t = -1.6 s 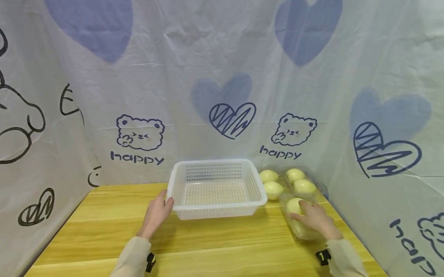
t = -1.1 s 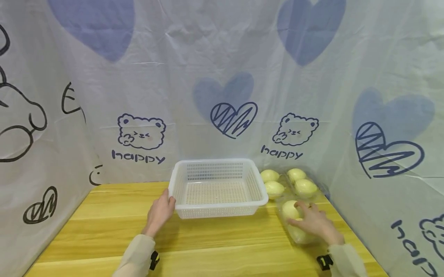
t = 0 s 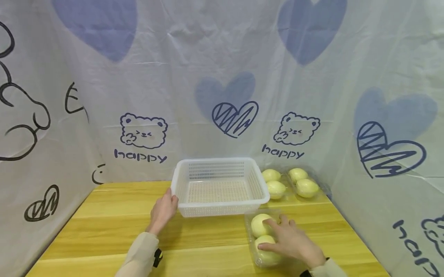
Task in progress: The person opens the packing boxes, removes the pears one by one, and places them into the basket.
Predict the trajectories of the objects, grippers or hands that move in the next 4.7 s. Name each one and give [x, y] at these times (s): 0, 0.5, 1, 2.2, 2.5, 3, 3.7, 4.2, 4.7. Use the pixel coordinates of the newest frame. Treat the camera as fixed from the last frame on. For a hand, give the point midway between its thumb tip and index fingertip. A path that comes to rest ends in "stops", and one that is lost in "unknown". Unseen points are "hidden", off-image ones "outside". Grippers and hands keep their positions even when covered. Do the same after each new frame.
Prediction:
clear plastic clamshell box: [267, 238] [244, 241] [227, 243] [221, 244] stops
yellow pear: [267, 249] [243, 251] [226, 254] [216, 254] stops
yellow pear: [263, 225] [241, 227] [226, 230] [219, 229] stops
left hand: [175, 189] [175, 190] [174, 189] [183, 198] [200, 225] [202, 240] [202, 254] stops
right hand: [258, 229] [237, 232] [222, 235] [206, 249] stops

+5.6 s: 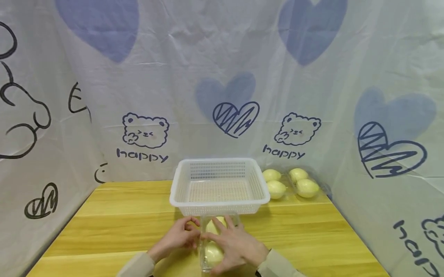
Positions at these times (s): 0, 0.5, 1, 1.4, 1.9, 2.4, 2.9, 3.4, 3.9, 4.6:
left hand: [201, 224] [202, 215] [203, 216] [203, 215] stops
right hand: [204, 247] [203, 248] [204, 248] [204, 247] [203, 246] [203, 246] [203, 246] [205, 243] [209, 240] [214, 239]

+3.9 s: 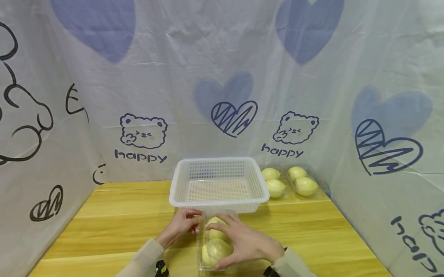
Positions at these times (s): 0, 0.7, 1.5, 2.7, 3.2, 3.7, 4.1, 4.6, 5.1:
clear plastic clamshell box: [219, 242] [220, 242] [220, 243] [239, 243] stops
left hand: [203, 212] [204, 212] [204, 212] [204, 213] [202, 211] [203, 211] [204, 212] [204, 217] [222, 237]
right hand: [210, 240] [215, 238] [227, 230] [267, 207] [270, 215] [262, 210] [252, 198] stops

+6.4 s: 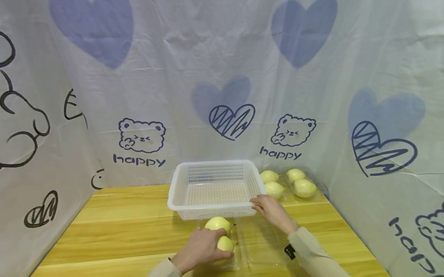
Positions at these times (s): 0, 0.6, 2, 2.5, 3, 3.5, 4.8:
yellow pear: [221, 245] [219, 230] [197, 197] [192, 191] [193, 194] [194, 198] [191, 201]
left hand: [228, 242] [223, 229] [204, 189] [202, 188] [202, 191] [203, 197] [198, 196]

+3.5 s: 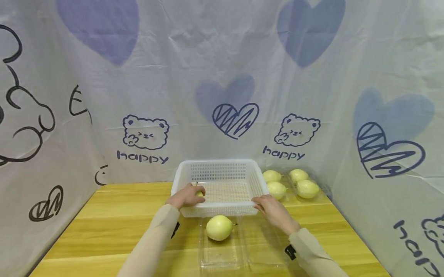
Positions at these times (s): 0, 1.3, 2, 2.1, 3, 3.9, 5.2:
yellow pear: [219, 228] [219, 228] [219, 228] [219, 228] [219, 228] [216, 229] [218, 237]
left hand: [205, 195] [200, 194] [195, 194] [195, 194] [182, 187] [176, 186] [177, 189]
right hand: [250, 200] [250, 200] [250, 200] [250, 200] [249, 203] [219, 222] [215, 234]

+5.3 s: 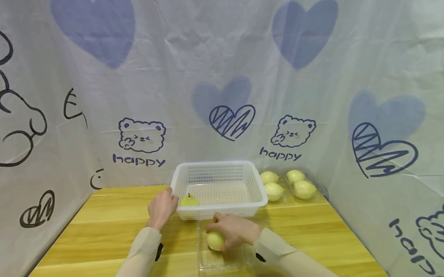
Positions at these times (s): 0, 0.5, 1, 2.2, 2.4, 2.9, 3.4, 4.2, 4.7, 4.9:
yellow pear: [217, 239] [214, 238] [215, 238] [217, 215] [217, 208] [214, 195] [210, 191] [210, 196] [211, 200] [211, 200]
right hand: [213, 236] [209, 236] [206, 239] [213, 211] [211, 205] [210, 192] [206, 186] [202, 191] [202, 195] [203, 196]

